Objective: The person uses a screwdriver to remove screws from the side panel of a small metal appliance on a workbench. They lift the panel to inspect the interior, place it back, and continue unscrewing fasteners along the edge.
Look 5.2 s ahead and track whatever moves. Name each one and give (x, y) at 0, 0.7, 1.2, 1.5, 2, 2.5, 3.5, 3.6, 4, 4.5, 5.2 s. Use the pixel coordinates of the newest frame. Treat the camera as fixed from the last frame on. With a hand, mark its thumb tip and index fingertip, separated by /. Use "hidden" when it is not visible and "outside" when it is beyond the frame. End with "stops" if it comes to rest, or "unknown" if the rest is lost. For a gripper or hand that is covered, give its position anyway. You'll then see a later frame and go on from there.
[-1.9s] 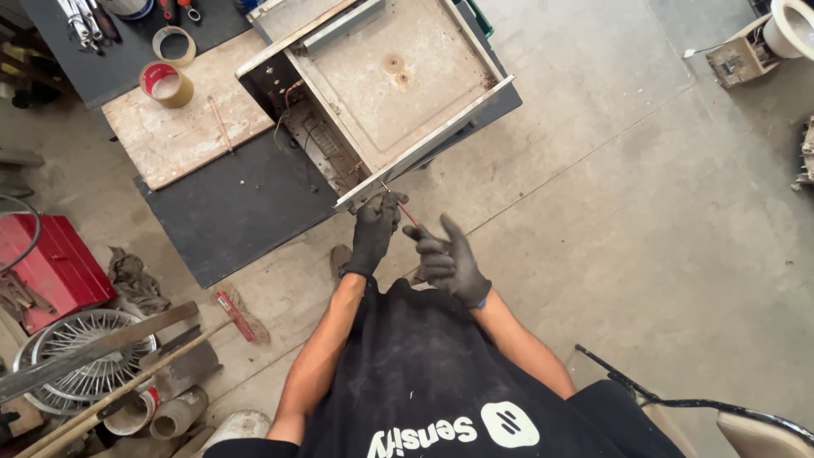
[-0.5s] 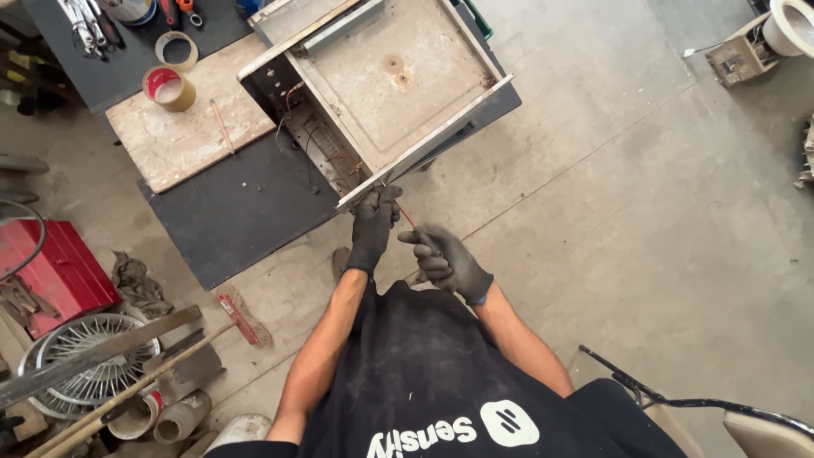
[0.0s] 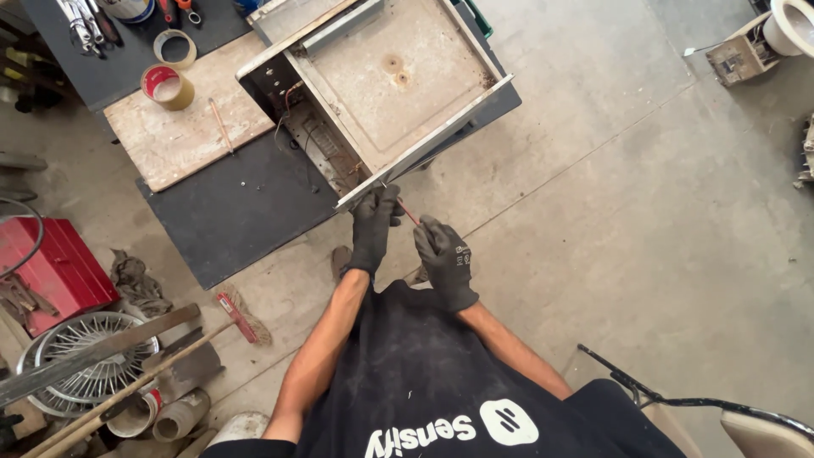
left hand: (395, 191)/(400, 194) (397, 196)/(408, 196) (406, 200)/(408, 199) (416, 200)/(411, 203) (409, 201)/(411, 195) (407, 206)/(409, 196) (401, 206)/(404, 197) (403, 206)/(405, 197) stops
right hand: (415, 229)/(422, 217) (423, 227)/(410, 233) (425, 226)/(412, 228) (426, 225)/(426, 228) (426, 229)/(428, 221) (433, 229)/(415, 239) (428, 230)/(410, 240) (427, 231)/(410, 241) (417, 234)/(425, 226) (423, 232)/(424, 230) (424, 234)/(411, 234)

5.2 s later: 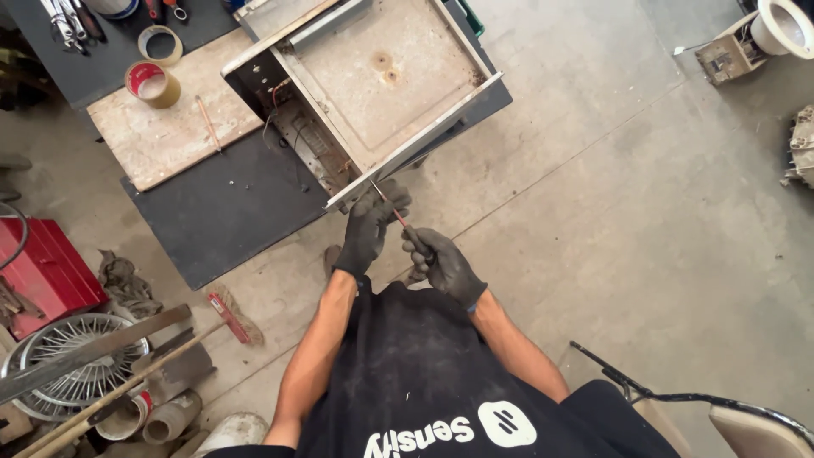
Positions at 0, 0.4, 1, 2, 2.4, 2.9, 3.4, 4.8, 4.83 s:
screwdriver with red shaft and black handle: (401, 219) (399, 216) (397, 217) (412, 218) (416, 216) (418, 204) (413, 187) (401, 184) (401, 183)
left hand: (397, 197)/(397, 190) (396, 196)/(398, 192) (388, 197)/(392, 195) (373, 198)/(348, 177) (363, 196)/(367, 180) (361, 205)/(371, 178) (365, 202)/(373, 179) (363, 197)/(374, 186) (363, 195)/(375, 185)
right hand: (415, 230)/(401, 230) (422, 222)/(405, 224) (412, 230)/(403, 227) (418, 235)/(412, 232) (414, 237)/(410, 234) (400, 221)/(409, 228) (383, 191)/(385, 190) (373, 187)/(379, 193) (373, 187)/(380, 193)

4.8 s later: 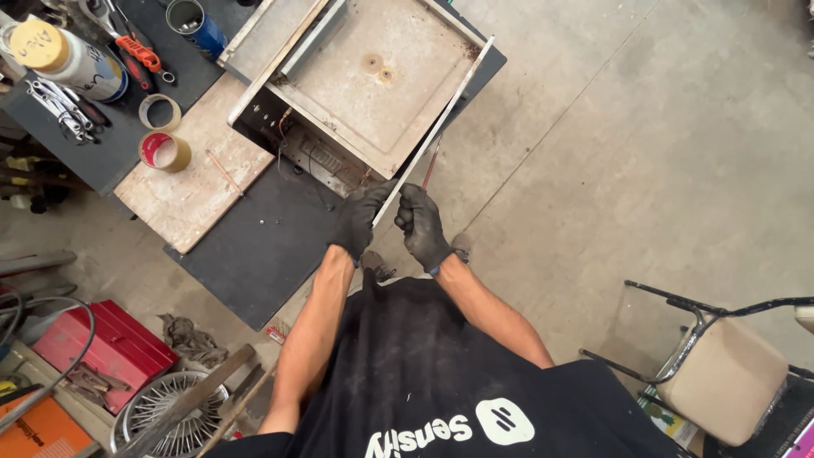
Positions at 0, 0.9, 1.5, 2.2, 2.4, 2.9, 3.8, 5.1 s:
screwdriver with red shaft and black handle: (426, 178) (419, 183) (427, 224) (414, 220) (414, 221) (414, 220) (410, 209) (417, 215)
left hand: (393, 200)/(401, 188) (388, 188)/(385, 198) (378, 203)/(374, 200) stops
right hand: (400, 190)/(408, 194) (399, 191)/(405, 197) (427, 230)/(422, 238) (422, 223)/(416, 225) (419, 223)/(415, 225) (422, 222)/(415, 224) (418, 217)/(412, 208) (423, 216)/(415, 226)

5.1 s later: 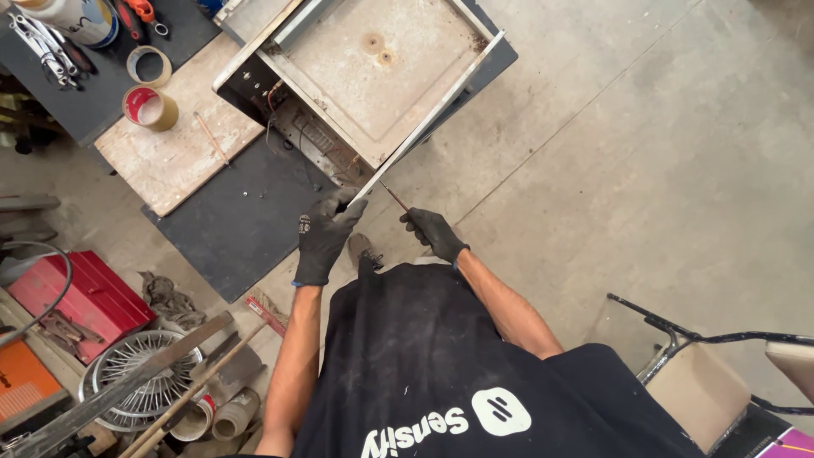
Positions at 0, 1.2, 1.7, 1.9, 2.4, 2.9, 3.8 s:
screwdriver with red shaft and black handle: (404, 207) (406, 209) (404, 204) (407, 202) (324, 221) (230, 242) (236, 231)
left hand: (365, 198)/(361, 190) (368, 198)/(363, 191) (367, 199)/(362, 192) (367, 198)/(361, 191) (352, 234)/(327, 229) (273, 255)/(276, 264) (290, 270)/(269, 284)
right hand: (411, 209)/(402, 218) (401, 214)/(404, 214) (405, 207)/(402, 212) (409, 205)/(410, 205) (391, 246)/(394, 246) (314, 251)/(318, 244) (567, 328)/(563, 328)

